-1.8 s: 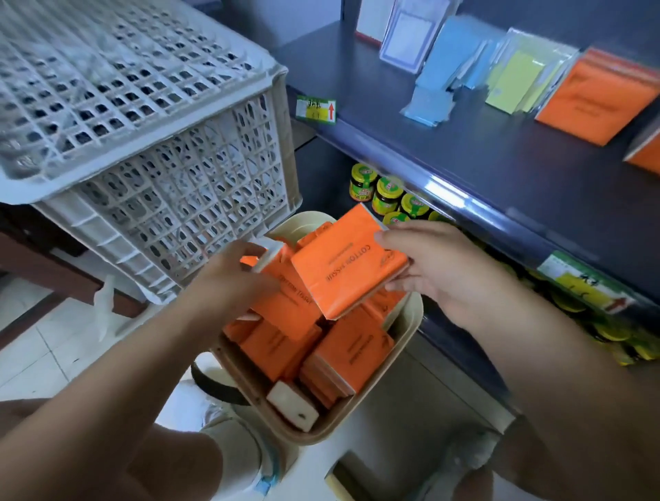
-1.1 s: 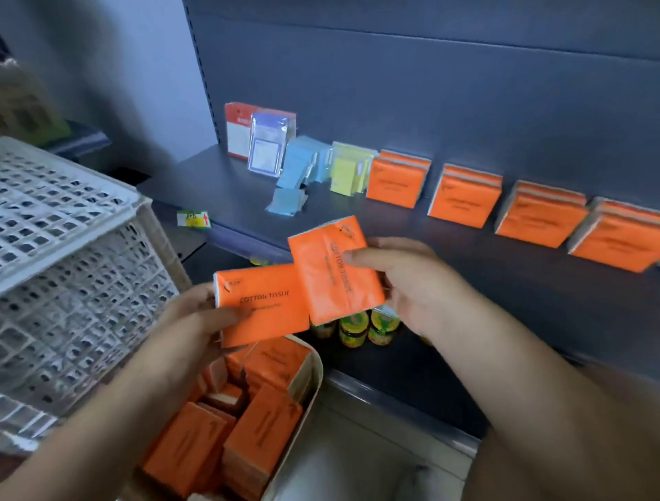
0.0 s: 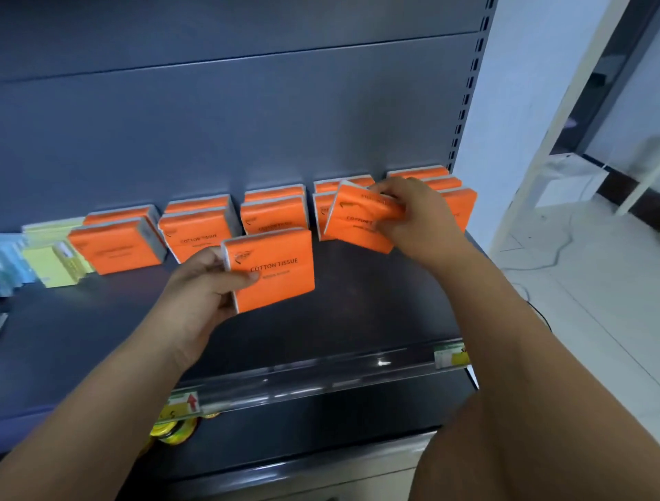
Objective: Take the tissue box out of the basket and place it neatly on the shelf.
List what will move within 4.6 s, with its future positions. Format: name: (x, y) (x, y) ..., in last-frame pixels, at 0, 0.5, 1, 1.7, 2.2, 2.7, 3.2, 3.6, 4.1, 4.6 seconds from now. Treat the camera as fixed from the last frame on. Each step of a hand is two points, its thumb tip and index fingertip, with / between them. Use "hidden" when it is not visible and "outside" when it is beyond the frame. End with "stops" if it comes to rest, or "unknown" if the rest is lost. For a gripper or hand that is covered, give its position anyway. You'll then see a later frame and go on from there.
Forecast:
orange tissue pack: (363, 217) (350, 228) (359, 216) (357, 227) stops
orange tissue pack: (270, 269) (277, 264) (277, 251) (283, 236) (283, 232) (290, 232) stops
left hand: (255, 279)/(254, 257) (260, 270)/(252, 250) (258, 254)/(250, 238) (250, 246)/(249, 226) (250, 260)/(250, 235) (204, 288)/(189, 254) outside outside outside outside
right hand: (385, 230)/(370, 197) (363, 221)/(349, 201) (323, 227)/(320, 227) (280, 267)/(288, 259) (258, 282)/(263, 270) (225, 284)/(228, 260) outside outside outside outside

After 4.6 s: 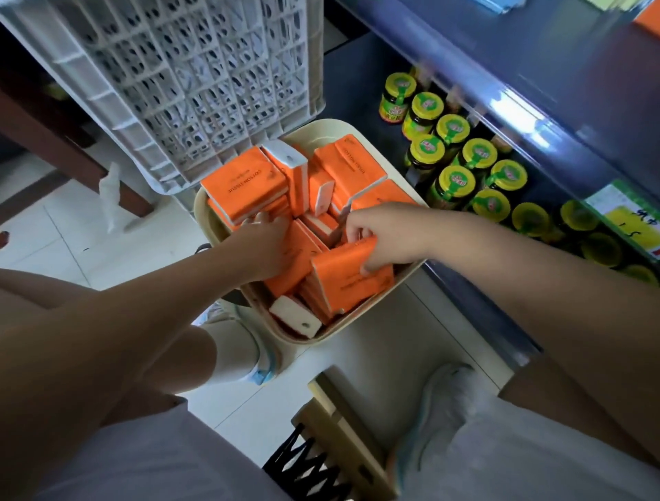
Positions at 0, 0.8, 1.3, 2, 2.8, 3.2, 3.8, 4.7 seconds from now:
orange tissue pack: (351, 274) (372, 151) (395, 164) outside outside outside outside outside
orange tissue pack: (294, 258) (298, 178) (337, 131) (603, 64) outside outside outside outside
left hand: (292, 251)/(284, 222) (282, 162)/(266, 152) (337, 160)/(352, 155) (579, 78)/(590, 55) outside outside outside outside
right hand: (362, 274)/(354, 244) (390, 162)/(394, 87) (395, 91)/(402, 96) outside outside outside outside outside

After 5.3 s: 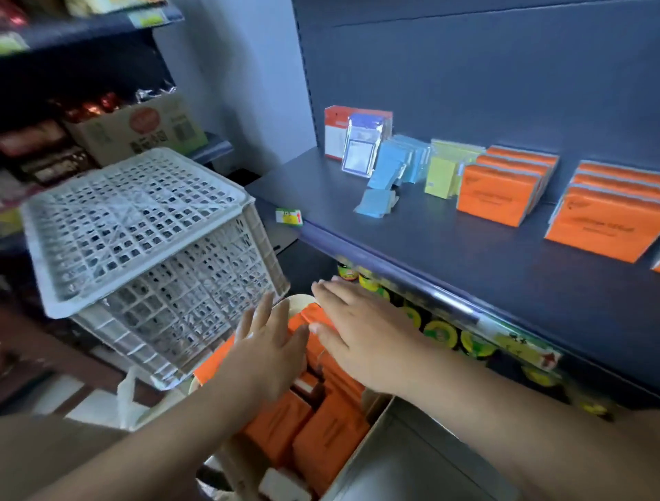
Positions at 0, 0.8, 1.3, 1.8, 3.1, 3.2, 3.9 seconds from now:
orange tissue pack: (213, 364) (213, 364) (233, 377) (223, 382) (364, 317) (388, 300) (491, 200)
orange tissue pack: (259, 343) (259, 343) (256, 342) (252, 333) (408, 235) (445, 220) (606, 159)
left hand: (306, 337)/(301, 331) (227, 384)/(222, 354) (235, 378)/(245, 338) (234, 392)/(244, 350) (344, 318)/(346, 296) (363, 304)/(365, 282) (459, 208)/(473, 196)
right hand: (313, 318)/(315, 276) (289, 366)/(280, 339) (266, 355)/(267, 344) (255, 324)/(265, 326) (423, 258)/(421, 217) (457, 241)/(460, 199) (615, 185)/(643, 146)

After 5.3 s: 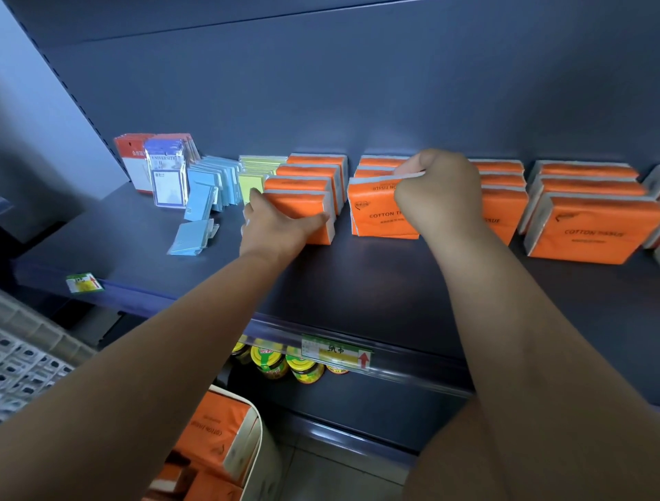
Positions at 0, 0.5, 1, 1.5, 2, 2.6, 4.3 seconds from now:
orange tissue pack: (384, 209) (387, 224) (379, 224) stops
orange tissue pack: (217, 429) (217, 429) (217, 429) (217, 429) (217, 429) (217, 429) (165, 435)
left hand: (329, 211)/(270, 195) (292, 208)/(260, 181) (357, 242)/(351, 220) (363, 257)/(371, 234) (249, 316)/(214, 271) (61, 485)/(41, 451) (105, 449)/(105, 433)
right hand: (420, 192)/(395, 174) (418, 208)/(403, 193) (415, 209)/(427, 180) (411, 212)/(422, 181) (237, 254)/(254, 230) (68, 454)/(71, 406) (132, 446)/(163, 381)

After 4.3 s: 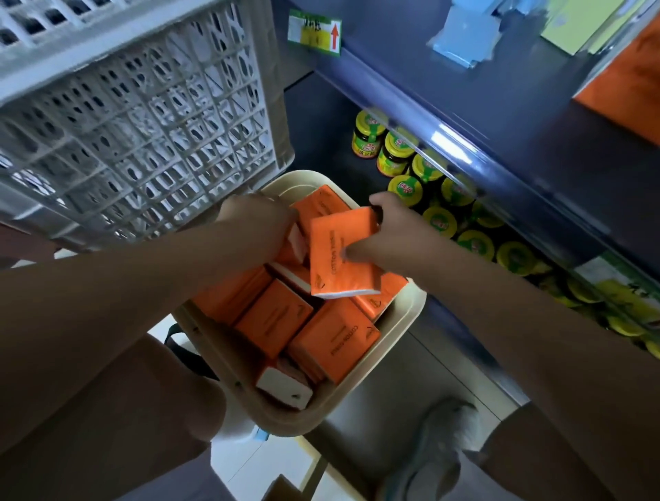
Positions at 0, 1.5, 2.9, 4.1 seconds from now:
orange tissue pack: (343, 253) outside outside hidden
orange tissue pack: (294, 243) (435, 187) outside outside
left hand: (291, 236)/(286, 220) (443, 230)/(460, 188) outside outside
right hand: (340, 253)/(364, 203) outside outside outside

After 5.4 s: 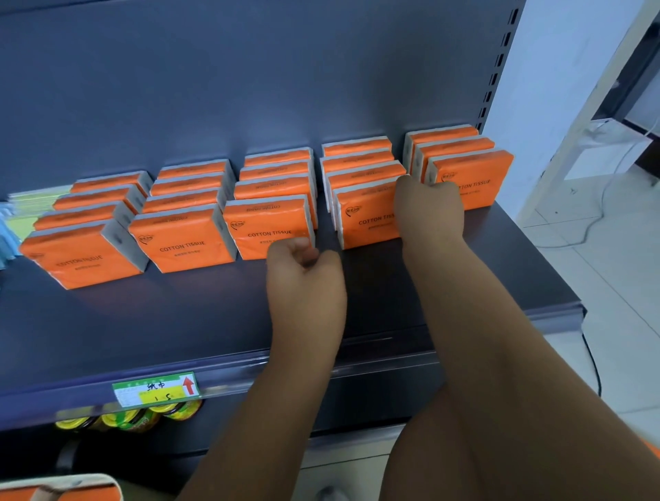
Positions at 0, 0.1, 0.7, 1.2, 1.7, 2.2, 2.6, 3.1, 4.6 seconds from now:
orange tissue pack: (371, 214) (369, 213) (383, 202) stops
orange tissue pack: outside outside outside outside outside outside outside outside (250, 253)
orange tissue pack: hidden hidden hidden outside outside outside outside outside (109, 326)
left hand: (326, 253)/(318, 235) (313, 250)/(301, 233) (235, 278)/(222, 251) outside outside outside outside outside (113, 357)/(93, 328)
right hand: (410, 185)/(416, 187) (405, 180)/(418, 180) (224, 201)/(244, 182) outside outside outside outside outside (271, 261)/(272, 237)

